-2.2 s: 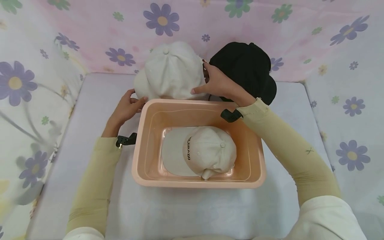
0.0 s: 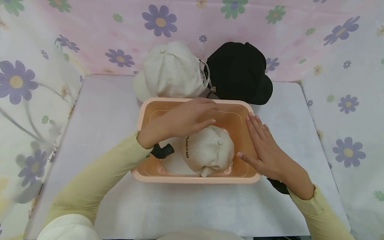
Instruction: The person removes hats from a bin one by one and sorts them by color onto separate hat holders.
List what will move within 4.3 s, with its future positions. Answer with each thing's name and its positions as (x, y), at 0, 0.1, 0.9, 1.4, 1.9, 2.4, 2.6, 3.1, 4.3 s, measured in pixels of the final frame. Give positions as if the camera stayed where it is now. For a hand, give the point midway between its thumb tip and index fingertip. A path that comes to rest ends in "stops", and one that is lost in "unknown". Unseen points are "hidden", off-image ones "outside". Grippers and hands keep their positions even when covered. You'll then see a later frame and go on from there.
off-white baseball cap with dark lettering: (201, 151) (201, 151) (201, 151) (200, 153) (200, 153) (203, 152) (204, 150) (208, 145) hidden
left hand: (214, 116) (217, 119) (223, 143) (217, 147) (217, 147) (218, 142) (219, 140) (219, 130) unknown

